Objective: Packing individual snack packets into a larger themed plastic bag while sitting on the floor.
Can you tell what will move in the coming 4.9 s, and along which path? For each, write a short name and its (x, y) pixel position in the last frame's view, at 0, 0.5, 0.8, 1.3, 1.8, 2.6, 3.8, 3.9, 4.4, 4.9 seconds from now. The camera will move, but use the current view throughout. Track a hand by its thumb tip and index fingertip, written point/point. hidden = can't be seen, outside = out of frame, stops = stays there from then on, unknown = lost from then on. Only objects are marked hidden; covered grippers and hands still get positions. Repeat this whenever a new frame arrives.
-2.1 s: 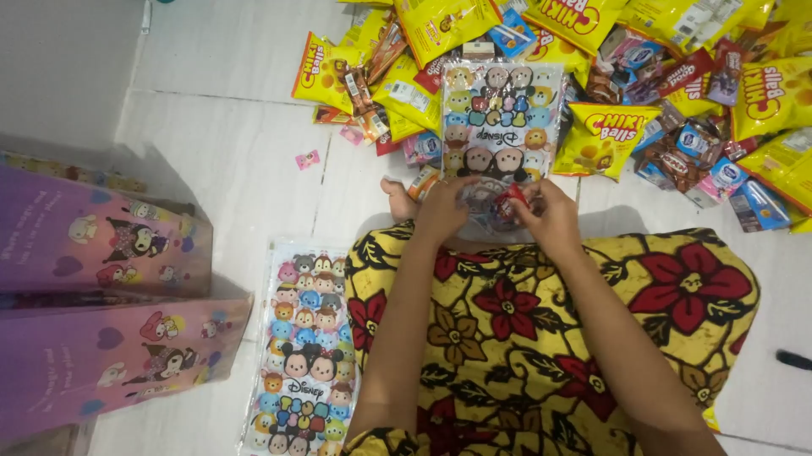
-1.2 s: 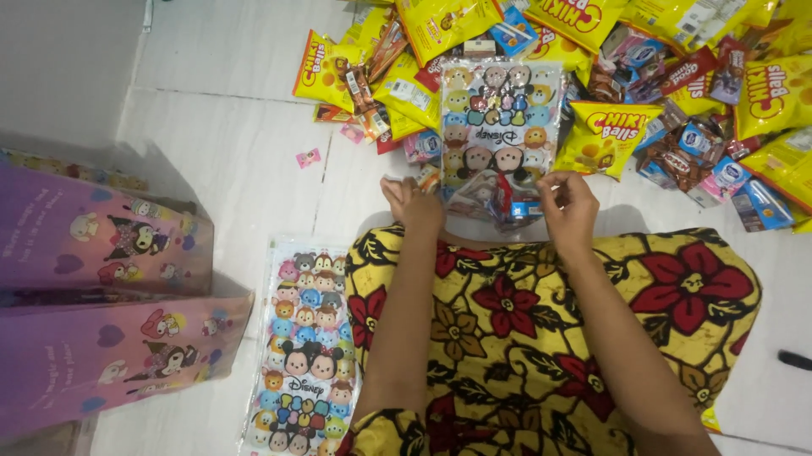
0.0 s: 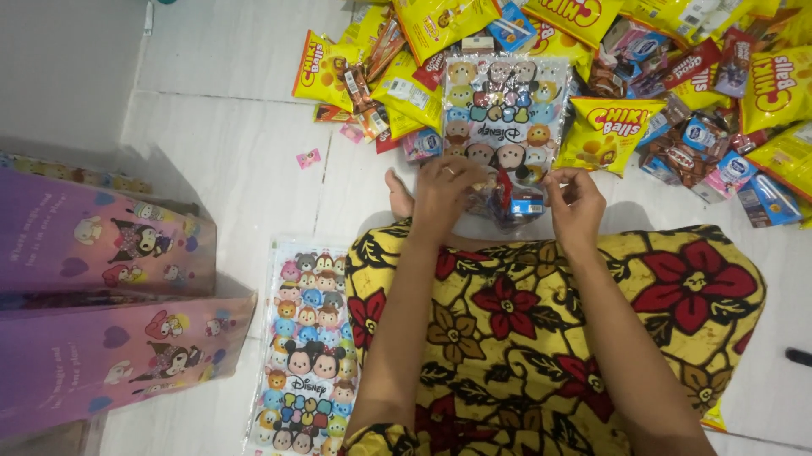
small orange snack packet: (480, 185) (481, 195) (484, 201) (481, 204) (481, 204) (481, 204) hidden hidden hidden hidden
orange and gold wafer bar: (369, 123) (369, 123) (369, 123) (369, 123) (360, 125) (348, 127) (465, 180) (469, 176) (493, 185) (492, 183)
left hand: (474, 173)/(486, 172) (467, 192)/(486, 197) (468, 195)/(485, 201) (447, 159)/(463, 148) (354, 135)/(338, 116) (337, 150)/(329, 143) (464, 184)/(451, 167) (464, 181)/(452, 165) (473, 187)/(480, 181) (472, 173)/(474, 171)
right hand: (549, 177)/(551, 176) (549, 179)/(552, 178) (548, 179)/(551, 178) (547, 178)/(549, 177) (542, 175)/(546, 176) (560, 166)/(558, 171) (485, 199)/(493, 199) (484, 201)/(492, 197) (508, 196)/(517, 197) (505, 198)/(512, 195)

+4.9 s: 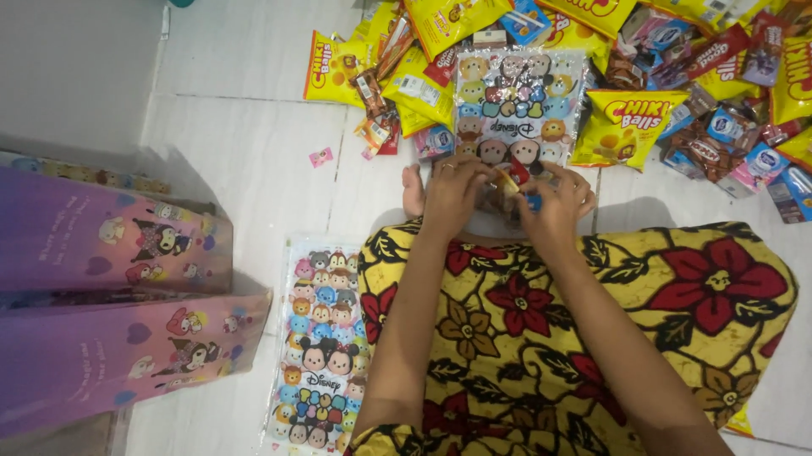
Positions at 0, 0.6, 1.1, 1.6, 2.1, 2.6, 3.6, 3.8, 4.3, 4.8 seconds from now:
yellow Chiki Balls packet: (737, 423) (737, 423) (738, 398) (739, 375) (733, 286) (737, 240) (732, 232) stops
brown snack packet: hidden hidden hidden (727, 304) (735, 224) (741, 189) (714, 192) stops
small pink candy: hidden hidden hidden (699, 271) (684, 250) (689, 219) (674, 202) (665, 207) (627, 153) (493, 173)
small dark candy: hidden hidden hidden (784, 281) (796, 289) (803, 256) hidden hidden hidden hidden
left hand: (485, 174)/(488, 171) (479, 170)/(481, 168) (468, 182)/(454, 159) (443, 190)/(440, 168) (452, 206)/(447, 180) (452, 204)/(448, 179) (445, 195)/(439, 172) (448, 191)/(442, 170) (486, 166)/(483, 159) (472, 181)/(478, 172)
right hand: (519, 198)/(527, 195) (532, 189)/(535, 185) outside (658, 376)/(715, 340) (668, 286)/(715, 247) (678, 229)/(733, 203) (642, 220)/(644, 209) (654, 222)/(645, 215) (625, 156)/(638, 138) (503, 167)/(501, 161)

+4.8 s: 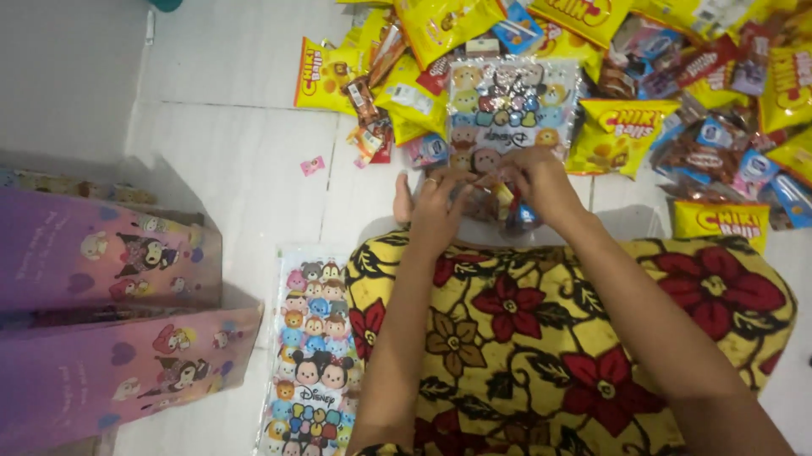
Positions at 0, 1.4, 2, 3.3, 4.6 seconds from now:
Disney Tsum Tsum plastic bag: (509, 139) (507, 135) (508, 133) (498, 137) (519, 164)
left hand: (468, 186)/(473, 177) (478, 183)/(479, 182) (463, 185)/(475, 180) (441, 195)/(436, 191) (405, 159)/(402, 169)
right hand: (498, 171)/(496, 165) (483, 180)/(491, 160) (551, 176)/(541, 152) (555, 196)/(552, 190) (696, 111)/(708, 111)

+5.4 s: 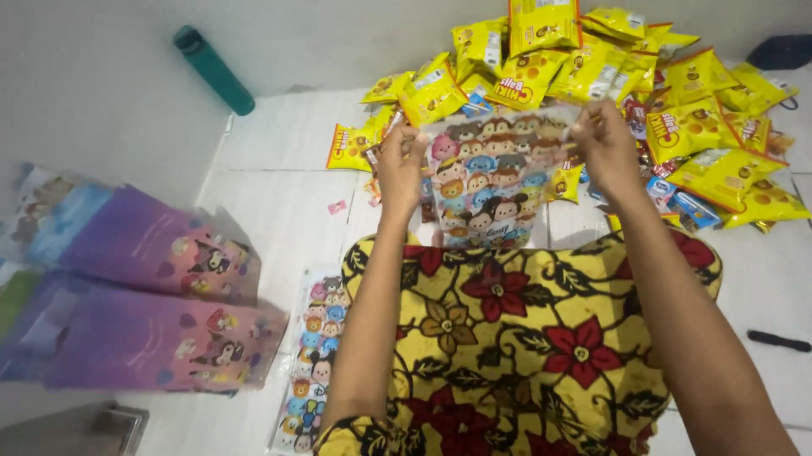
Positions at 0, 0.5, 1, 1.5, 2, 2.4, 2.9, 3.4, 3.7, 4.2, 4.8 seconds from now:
Disney Tsum Tsum plastic bag: (492, 180) (481, 163) (471, 156) (465, 134) (462, 112) (463, 119) (460, 128) (468, 121) (470, 120) (478, 123) (485, 126)
left hand: (418, 137)/(419, 138) (438, 136)/(426, 126) (457, 223)/(443, 220) (466, 168)/(442, 178) (472, 134)/(452, 134) (469, 153)/(459, 149) (462, 155)/(453, 161) (468, 156)/(455, 153) (471, 145)/(458, 147) (473, 176)/(465, 158) (469, 169)/(460, 176)
right hand: (579, 124)/(580, 120) (545, 133)/(565, 115) (510, 233)/(512, 211) (495, 194)/(495, 170) (514, 127)/(487, 141) (515, 140)/(508, 149) (514, 130)/(513, 133) (499, 145)/(494, 158) (513, 145)/(502, 144) (500, 151)/(497, 152) (509, 181)/(512, 166)

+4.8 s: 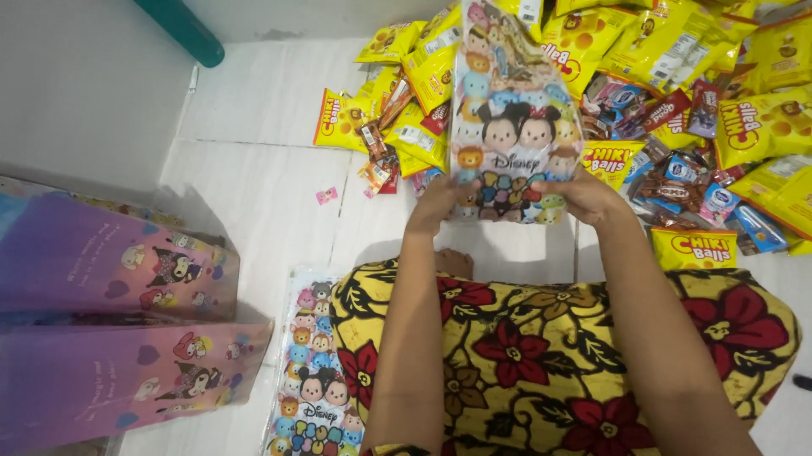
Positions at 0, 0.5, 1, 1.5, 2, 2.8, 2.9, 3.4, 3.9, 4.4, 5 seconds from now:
Disney Tsum Tsum plastic bag: (514, 120) (505, 149) (512, 176) (519, 178) (518, 180) (552, 199) (554, 199) (543, 200) (543, 191) (533, 195) (527, 213)
yellow Chiki Balls packet: (610, 165) (610, 165) (610, 165) (610, 165) (610, 165) (610, 165) (610, 165) (610, 165) (594, 178) (680, 112) (599, 104)
left hand: (490, 180)/(476, 181) (454, 206)/(455, 206) (470, 157)/(468, 155) (465, 152)/(454, 138) (470, 156)/(436, 124) (545, 172)/(546, 156) (547, 172)/(542, 160) (483, 218)/(500, 167) (465, 211)/(506, 154) (471, 189)/(487, 159) (463, 186)/(477, 164)
right hand: (539, 194)/(542, 170) (535, 191)/(538, 189) (575, 144)/(577, 130) (603, 128)/(619, 112) (602, 132)/(596, 133) (584, 147)/(596, 143) (589, 145)/(590, 148) (673, 96)/(695, 86) (575, 191)/(597, 180) (671, 115)/(684, 95) (615, 122)/(623, 91)

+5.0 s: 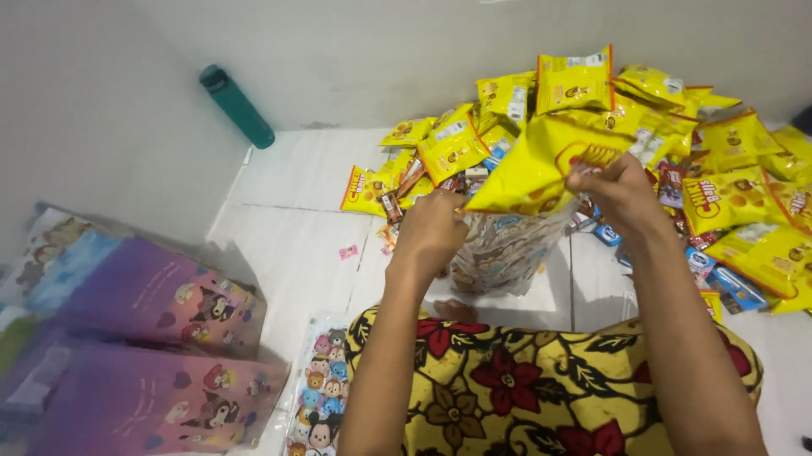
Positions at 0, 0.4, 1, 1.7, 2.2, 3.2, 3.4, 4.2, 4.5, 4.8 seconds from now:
Disney Tsum Tsum plastic bag: (507, 247) (505, 244) (503, 233) (507, 215) (507, 209) (513, 214) (509, 208) (469, 214) (360, 203) (230, 278)
yellow Chiki Balls packet: (548, 165) (512, 221) hidden hidden hidden hidden hidden hidden hidden hidden
left hand: (457, 224)/(468, 210) (453, 210)/(467, 196) (449, 300)/(457, 258) (486, 266)/(477, 254) (475, 252)/(469, 251) (483, 239)/(472, 237) (480, 232)/(470, 227) (421, 211)/(426, 212) (319, 217)/(319, 212) (186, 302)/(182, 289)
right hand: (574, 182)/(577, 160) (554, 215)/(560, 170) (521, 288)/(516, 262) (513, 260)/(519, 251) (522, 243)/(527, 242) (541, 235)/(547, 241) (543, 229)/(548, 232) (542, 220)/(540, 209) (529, 221)/(531, 211) (521, 229)/(523, 214)

